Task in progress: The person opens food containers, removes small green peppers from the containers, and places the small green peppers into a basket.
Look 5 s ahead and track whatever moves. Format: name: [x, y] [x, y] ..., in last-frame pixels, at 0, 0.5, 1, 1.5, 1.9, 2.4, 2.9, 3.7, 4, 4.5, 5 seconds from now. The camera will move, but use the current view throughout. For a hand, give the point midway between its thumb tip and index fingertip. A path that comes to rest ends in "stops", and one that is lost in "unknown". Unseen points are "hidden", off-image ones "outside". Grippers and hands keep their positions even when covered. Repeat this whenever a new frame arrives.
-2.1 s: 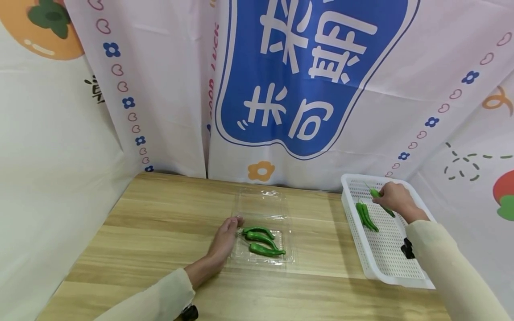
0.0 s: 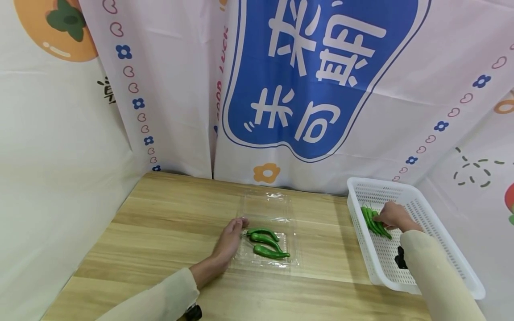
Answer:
right hand: [371, 221] [374, 215] [375, 207] [372, 200] [364, 195] [347, 194] [332, 198] [311, 207] [306, 210] [294, 216] [280, 228]

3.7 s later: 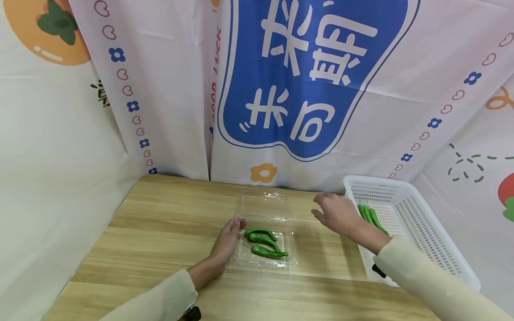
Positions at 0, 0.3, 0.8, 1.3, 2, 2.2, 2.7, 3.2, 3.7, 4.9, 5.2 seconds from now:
right hand: [307, 206] [302, 209] [290, 215] [277, 228] [264, 244] [261, 247] [260, 251] [258, 254] [258, 253] [260, 248] [260, 245]

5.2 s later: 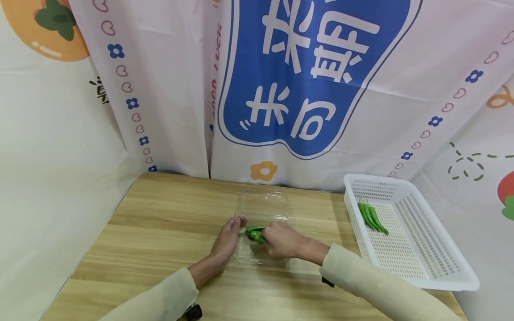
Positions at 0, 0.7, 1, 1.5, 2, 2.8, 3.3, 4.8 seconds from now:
small green pepper: [265, 241] [269, 233] [274, 230] [289, 221] [307, 211] [333, 195] [348, 189] [384, 191]
right hand: [260, 243] [262, 237] [267, 233] [282, 223] [299, 213] [327, 197] [342, 192] [377, 193]

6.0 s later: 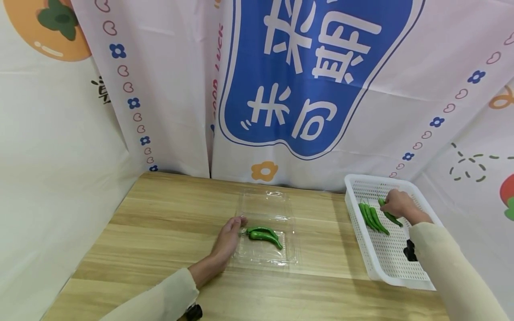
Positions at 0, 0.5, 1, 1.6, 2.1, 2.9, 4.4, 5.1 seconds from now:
small green pepper: [390, 214] [385, 220] stops
right hand: [377, 209] [374, 215] [374, 216] [373, 216] [373, 216] [375, 210] [314, 196] [287, 212]

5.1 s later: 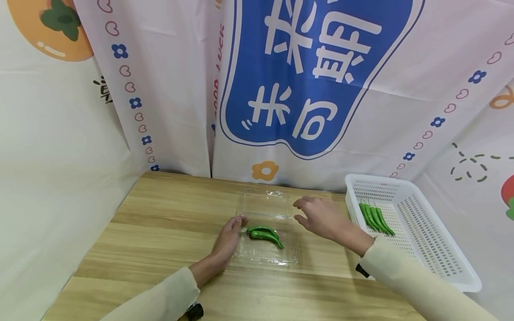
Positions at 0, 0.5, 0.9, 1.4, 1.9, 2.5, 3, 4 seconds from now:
right hand: [287, 212] [275, 223] [266, 230] [262, 236] [258, 237] [253, 240] [256, 240] [265, 240]

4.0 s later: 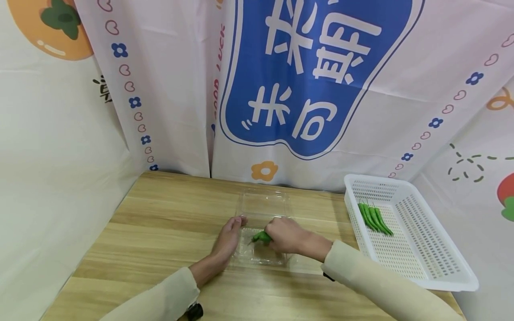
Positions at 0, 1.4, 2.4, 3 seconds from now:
plump curved green pepper: [267, 238] [300, 217] [338, 195] [366, 188]
right hand: [265, 240] [293, 220] [330, 200] [359, 193]

